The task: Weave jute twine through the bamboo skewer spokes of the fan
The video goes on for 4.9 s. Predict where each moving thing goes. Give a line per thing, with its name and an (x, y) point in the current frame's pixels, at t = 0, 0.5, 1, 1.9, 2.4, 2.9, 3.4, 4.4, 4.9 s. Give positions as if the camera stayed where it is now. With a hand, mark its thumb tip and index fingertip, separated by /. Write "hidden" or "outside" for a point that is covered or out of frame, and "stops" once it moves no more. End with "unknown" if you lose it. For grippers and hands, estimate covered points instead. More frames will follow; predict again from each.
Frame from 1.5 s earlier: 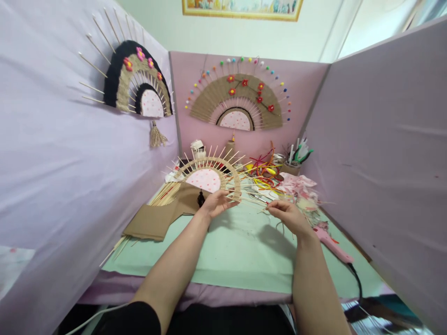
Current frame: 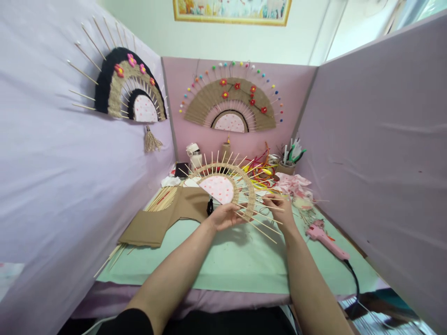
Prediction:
unfinished bamboo skewer fan with pink center: (223, 185) (209, 179) (213, 178) (228, 185) (215, 179) (221, 180) (238, 190) (224, 184) (228, 187)
jute twine strand: (263, 200) (264, 203) (269, 200) (264, 201) (267, 198) (272, 195) (269, 196) (275, 192) (273, 192)
left hand: (240, 209)/(251, 206) (228, 200)/(234, 195) (229, 203)/(237, 198) (229, 211)/(243, 193) (224, 204)/(234, 185) (226, 207)/(237, 189) (230, 216)/(248, 199) (219, 206)/(234, 193) (220, 211)/(237, 199)
right hand: (262, 197)/(263, 200) (265, 201)/(266, 205) (269, 197)/(269, 200) (263, 198)/(264, 200) (269, 197)/(269, 196) (276, 194)/(275, 195) (267, 195)/(266, 197) (280, 193)/(279, 192) (274, 193)/(273, 196)

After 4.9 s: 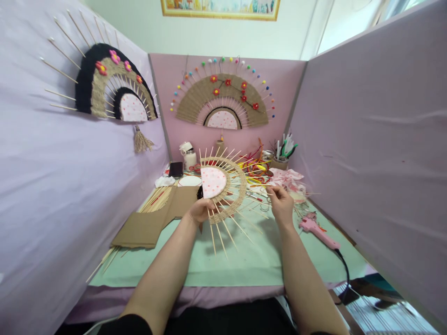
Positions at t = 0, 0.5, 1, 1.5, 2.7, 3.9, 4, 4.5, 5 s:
unfinished bamboo skewer fan with pink center: (221, 184) (232, 193) (224, 187) (218, 174) (229, 176) (229, 177) (229, 178) (224, 174) (214, 170)
jute twine strand: (266, 188) hidden hidden hidden hidden hidden hidden hidden (225, 207)
left hand: (213, 209)/(230, 196) (214, 213)/(238, 199) (208, 194)/(228, 189) (203, 189)/(213, 180) (210, 184)/(220, 181) (212, 186)/(217, 179) (212, 186)/(217, 179) (211, 185)/(213, 176) (210, 185)/(208, 175)
right hand: (267, 189)/(266, 191) (262, 191)/(262, 190) (251, 178)/(250, 173) (238, 168)/(239, 167) (226, 196)/(226, 193) (223, 202)/(224, 201) (223, 202)/(224, 202) (228, 197)/(229, 202) (227, 196)/(230, 200)

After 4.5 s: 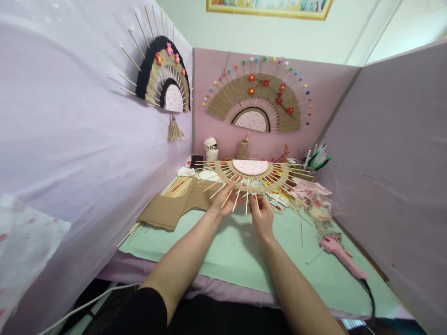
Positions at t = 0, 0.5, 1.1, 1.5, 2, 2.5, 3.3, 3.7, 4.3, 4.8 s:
unfinished bamboo skewer fan with pink center: (250, 173) (240, 168) (238, 167) (230, 165) (230, 165) (248, 176) (246, 183) (247, 185) (252, 181) (239, 173)
jute twine strand: hidden (247, 206) (246, 203) (243, 204) (252, 198) hidden hidden hidden hidden (252, 197)
left hand: (236, 183)/(238, 174) (234, 182)/(232, 171) (233, 182)/(232, 172) (230, 179)/(227, 170) (229, 178)/(226, 169) (232, 181)/(237, 175) (233, 189)/(231, 181) (232, 182)/(233, 181) (241, 188)/(241, 181) (236, 182)/(228, 170)
right hand: (252, 197)/(251, 202) (251, 196)/(253, 201) (252, 197)/(253, 202) (248, 205)/(245, 207) (256, 196)/(253, 200) (265, 194)/(263, 198) (257, 195)/(254, 199) (254, 196)/(252, 200) (259, 195)/(255, 199) (256, 196)/(253, 200)

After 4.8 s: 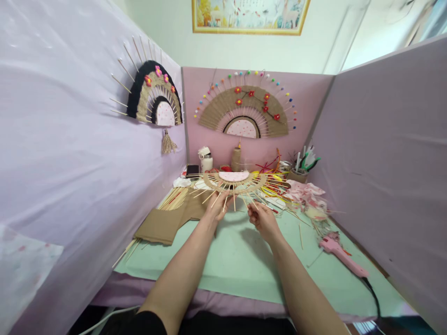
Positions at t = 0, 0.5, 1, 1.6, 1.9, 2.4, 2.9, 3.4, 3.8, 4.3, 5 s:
unfinished bamboo skewer fan with pink center: (233, 181) (228, 179) (223, 177) (227, 177) (221, 176) (249, 187) (248, 193) (250, 193) (250, 190) (250, 184) (236, 179)
left hand: (231, 190)/(222, 178) (228, 188)/(218, 177) (225, 187)/(213, 176) (227, 187)/(216, 176) (223, 186)/(211, 176) (236, 194)/(233, 181) (230, 192)/(233, 189) (239, 194)/(245, 195) (237, 192)/(245, 192) (242, 196)/(242, 187) (233, 191)/(232, 182)
right hand: (251, 203)/(249, 207) (251, 209)/(247, 210) (257, 205)/(250, 204) (263, 200)/(260, 204) (258, 203)/(256, 209) (272, 198)/(272, 198) (270, 198)/(272, 202) (267, 199)/(268, 203) (262, 203)/(261, 207) (266, 202)/(264, 208) (259, 202)/(259, 207)

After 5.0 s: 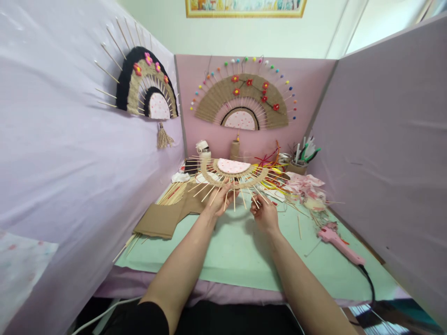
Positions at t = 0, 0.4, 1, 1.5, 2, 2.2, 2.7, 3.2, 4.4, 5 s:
unfinished bamboo skewer fan with pink center: (233, 172) (222, 171) (217, 169) (219, 170) (234, 171) (231, 170) (225, 171) (225, 171) (247, 175) (248, 182)
jute twine strand: (251, 201) (239, 206) (246, 197) (249, 195) (251, 203) (251, 200) (248, 205) (259, 198) hidden hidden
left hand: (231, 184)/(230, 176) (226, 181)/(221, 172) (223, 179)/(218, 171) (224, 180)/(219, 172) (229, 184)/(229, 175) (225, 183)/(226, 174) (220, 182)/(220, 174) (222, 182)/(221, 174) (229, 184)/(234, 176) (225, 182)/(234, 181)
right hand: (258, 194)/(257, 200) (243, 204)/(240, 209) (251, 197)/(247, 201) (254, 195)/(251, 198) (260, 192)/(257, 195) (257, 193)/(254, 196) (251, 203)/(251, 206) (263, 196)/(259, 199) (268, 192)/(267, 197) (278, 188)/(264, 195)

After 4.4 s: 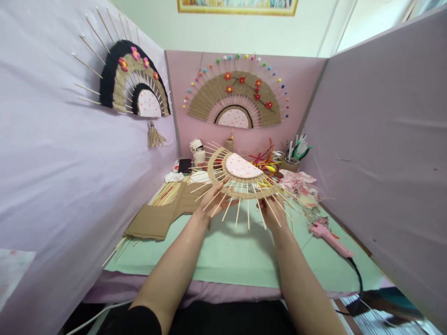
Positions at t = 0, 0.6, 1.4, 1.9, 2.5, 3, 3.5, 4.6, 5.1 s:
unfinished bamboo skewer fan with pink center: (240, 174) (241, 181) (242, 179) (230, 173) (221, 170) (223, 170) (213, 170) (223, 170) (219, 168)
jute twine strand: hidden hidden hidden hidden (244, 205) (250, 199) (245, 208) (258, 194) (255, 193)
left hand: (222, 183)/(228, 175) (218, 181)/(227, 179) (226, 187)/(237, 182) (225, 187)/(229, 177) (221, 182)/(222, 173) (221, 182)/(222, 173) (217, 180)/(214, 171) (219, 182)/(222, 177) (215, 183)/(218, 174)
right hand: (261, 190)/(261, 195) (270, 186)/(258, 194) (256, 197)/(255, 194) (258, 190)/(252, 198) (246, 205)/(245, 207) (251, 198)/(253, 203) (249, 209)/(247, 209) (261, 190)/(259, 192) (258, 192)/(257, 194)

